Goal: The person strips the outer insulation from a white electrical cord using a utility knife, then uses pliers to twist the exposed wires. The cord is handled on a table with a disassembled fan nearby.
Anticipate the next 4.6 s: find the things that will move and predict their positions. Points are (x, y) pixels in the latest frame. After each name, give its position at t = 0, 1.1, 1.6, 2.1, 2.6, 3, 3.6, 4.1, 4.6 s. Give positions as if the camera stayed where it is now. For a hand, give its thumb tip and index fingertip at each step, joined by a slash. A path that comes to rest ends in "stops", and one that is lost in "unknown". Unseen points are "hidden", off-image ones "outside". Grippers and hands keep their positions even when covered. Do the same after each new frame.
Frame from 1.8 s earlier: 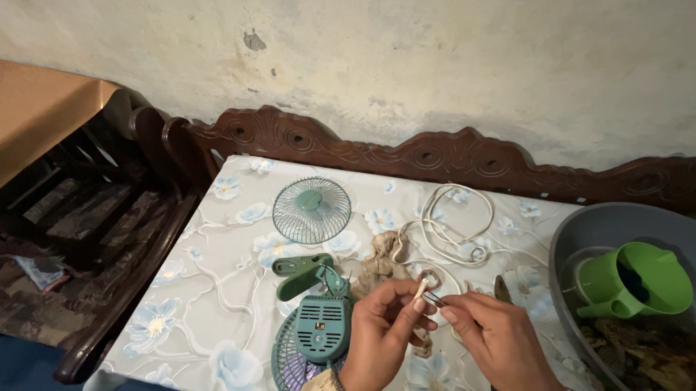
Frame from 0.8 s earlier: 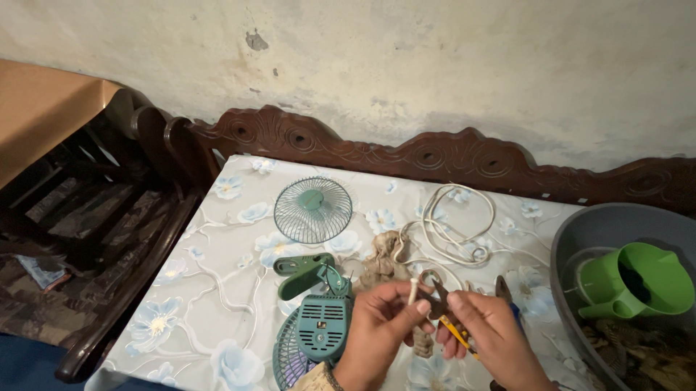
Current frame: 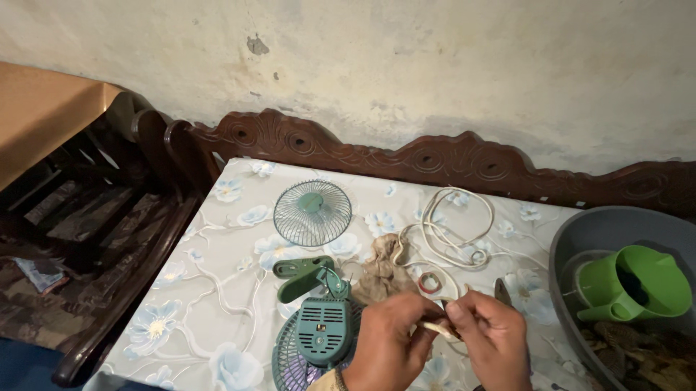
white electrical cord: (435, 328) (440, 316) (390, 312) (394, 324) (392, 325) (385, 314) (382, 314) (383, 329) (403, 344)
yellow-handled snips: (457, 324) (454, 316) (475, 303) (455, 312) (440, 319) (438, 313) (433, 311) (439, 310) (449, 310)
left hand: (434, 332)/(442, 318) (449, 344)/(446, 330) (421, 302)/(414, 306) (414, 302)/(417, 290) (416, 310)/(425, 304) (416, 301)/(421, 298) (413, 295)/(412, 294) (419, 307)/(427, 294) (430, 314)/(438, 286)
right hand: (453, 304)/(452, 315) (455, 302)/(449, 319) (503, 272)/(455, 284) (478, 281)/(422, 290) (454, 288)/(422, 308) (456, 285)/(420, 315) (444, 283)/(414, 300) (459, 281)/(413, 300) (473, 278)/(418, 287)

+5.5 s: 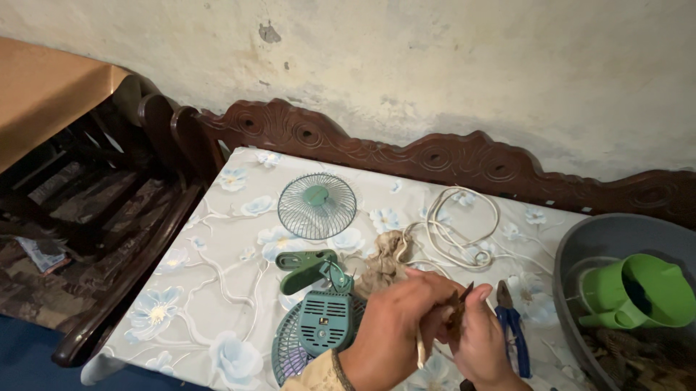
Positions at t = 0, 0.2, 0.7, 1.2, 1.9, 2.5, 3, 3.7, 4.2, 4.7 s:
white electrical cord: (420, 348) (406, 328) (400, 311) (402, 307) (436, 296) stops
yellow-handled snips: (457, 308) (448, 309) (453, 302) (468, 299) (453, 305) (456, 308) (453, 310) (455, 318) stops
left hand: (444, 308)/(452, 293) (432, 299)/(439, 282) (420, 313)/(425, 277) (427, 319)/(412, 277) (431, 307)/(443, 294) (433, 307)/(437, 312) (434, 308)/(443, 309) (428, 312)/(435, 332) (427, 315)/(434, 295) (423, 305)/(430, 315)
right hand: (484, 286)/(418, 280) (478, 287)/(426, 304) (468, 279)/(439, 300) (479, 275)/(443, 290) (448, 302)/(437, 288) (453, 307)/(446, 298) (451, 308)/(442, 295) (438, 319)/(430, 312) (444, 312)/(438, 295) (439, 313)/(434, 292)

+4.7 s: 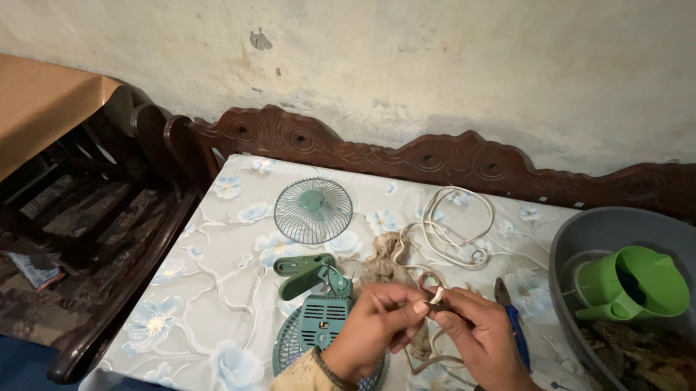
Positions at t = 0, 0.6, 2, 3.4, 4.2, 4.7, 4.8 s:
white electrical cord: (434, 299) (430, 302) (414, 283) (412, 290) (392, 287) stops
yellow-handled snips: (451, 314) (450, 313) (449, 303) (439, 299) (431, 315) (434, 315) (431, 304)
left hand: (419, 304)/(427, 315) (417, 305)/(423, 319) (408, 291)/(416, 279) (409, 300)/(414, 289) (411, 296)/(405, 274) (413, 295)/(409, 278) (414, 296)/(410, 280)
right hand: (435, 312)/(430, 291) (432, 317)/(427, 293) (440, 306)/(435, 287) (437, 301)/(438, 302) (417, 321)/(422, 271) (413, 327)/(431, 267) (427, 313)/(428, 274)

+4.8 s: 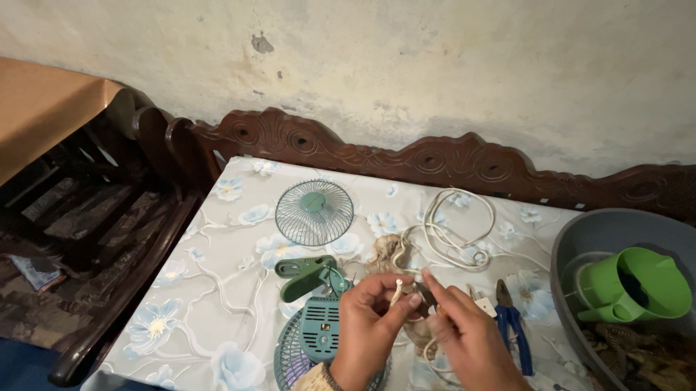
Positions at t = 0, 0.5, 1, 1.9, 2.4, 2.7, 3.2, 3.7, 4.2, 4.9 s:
white electrical cord: (397, 294) (398, 295) (414, 288) (419, 294) (420, 293) (420, 292) (420, 287) (413, 283) (418, 287) (418, 287)
yellow-handled snips: (433, 306) (437, 302) (457, 309) (454, 308) (453, 305) (454, 304) (446, 300) stops
right hand: (429, 316)/(430, 276) (433, 312)/(435, 283) (436, 312)/(437, 267) (435, 307)/(433, 291) (433, 306)/(430, 291) (436, 306)/(431, 293) (434, 301)/(433, 282) (427, 300)/(425, 275) (430, 301)/(426, 285) (432, 303)/(427, 289)

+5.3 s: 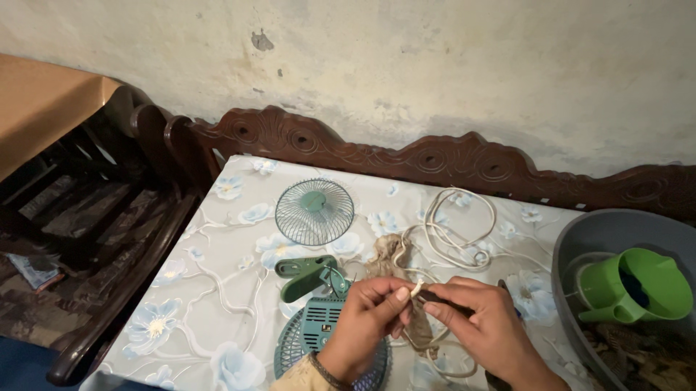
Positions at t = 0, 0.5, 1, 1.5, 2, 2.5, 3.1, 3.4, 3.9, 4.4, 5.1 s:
white electrical cord: (415, 290) (415, 283) (412, 280) (414, 278) (415, 280) (411, 281) (397, 273) (405, 280) (409, 281) (413, 286) (416, 359)
yellow-handled snips: (447, 303) (442, 298) (443, 296) (445, 295) (446, 294) (442, 290) (460, 288) (450, 291) (446, 294) (447, 294) (444, 341)
left hand: (406, 290)/(418, 293) (410, 294)/(413, 296) (402, 287)/(410, 286) (407, 288)/(414, 281) (408, 288)/(417, 284) (404, 286)/(413, 290) (389, 277)/(398, 276) (398, 283)/(410, 280) (399, 280)/(407, 297) (403, 283)/(411, 301) (410, 353)/(405, 376)
right hand: (430, 306)/(424, 289) (429, 301)/(426, 287) (426, 298)/(422, 282) (426, 298)/(421, 283) (429, 299)/(423, 276) (426, 297)/(428, 280) (439, 299)/(431, 286) (427, 305)/(425, 284) (423, 302)/(419, 287) (426, 307)/(418, 291) (445, 371)/(436, 345)

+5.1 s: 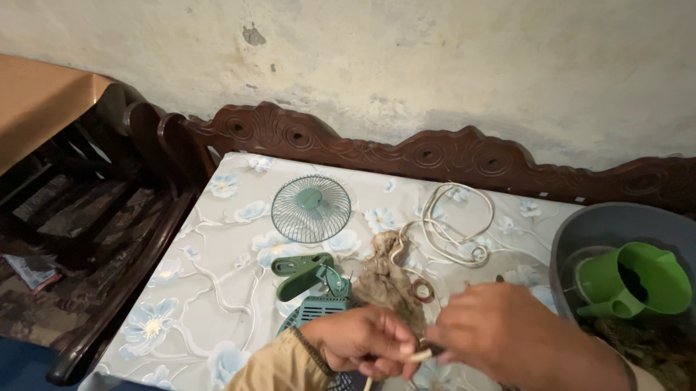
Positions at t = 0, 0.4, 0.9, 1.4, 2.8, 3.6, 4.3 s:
white electrical cord: (415, 356) (378, 264) (397, 253) (402, 256) (389, 256) stops
yellow-handled snips: (442, 348) (489, 269) (460, 302) (454, 314) hidden hidden hidden
blue-handled pliers: (500, 281) (500, 281) (500, 281) (514, 316) hidden hidden hidden
left hand: (409, 351)/(404, 374) (370, 265)/(383, 269) (391, 262)/(393, 263) (391, 265)/(401, 258) (385, 253)/(390, 263) (379, 250)/(383, 266) (386, 258)/(383, 259)
right hand: (444, 369)/(435, 343) (473, 284)/(476, 252) (455, 305)/(457, 291) (493, 339)/(515, 330) (433, 322)/(415, 297) (429, 328)/(413, 306) (429, 317)/(419, 309)

